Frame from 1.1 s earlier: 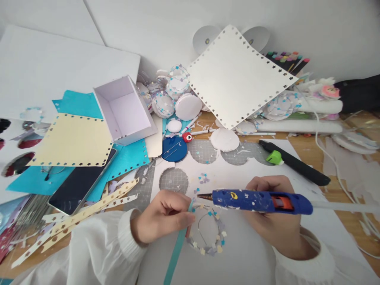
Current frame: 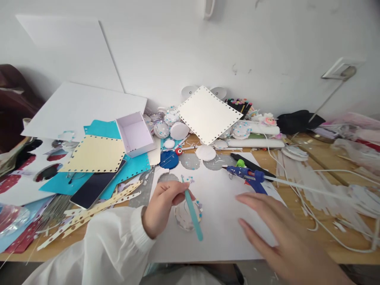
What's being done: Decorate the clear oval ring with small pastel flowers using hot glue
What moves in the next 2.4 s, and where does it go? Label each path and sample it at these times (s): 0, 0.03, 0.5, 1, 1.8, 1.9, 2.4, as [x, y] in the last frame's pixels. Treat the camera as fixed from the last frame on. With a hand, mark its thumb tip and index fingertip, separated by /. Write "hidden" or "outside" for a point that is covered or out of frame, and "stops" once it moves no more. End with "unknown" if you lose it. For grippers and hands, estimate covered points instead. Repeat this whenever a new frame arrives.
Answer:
teal tweezers: [193, 214] [197, 213] [200, 187] [234, 189] stops
black smartphone: [98, 186] [98, 186] [98, 186] [109, 174] [106, 177] stops
left hand: [190, 183]/[192, 203] [192, 183]/[194, 203] [181, 181]/[181, 191] [120, 174]/[117, 160] [117, 172]/[115, 158] [118, 172]/[115, 158] [117, 174]/[111, 156]
right hand: [243, 220]/[240, 202] [236, 222]/[231, 204] [205, 194]/[207, 209] [221, 178]/[228, 185] [221, 180]/[231, 188] stops

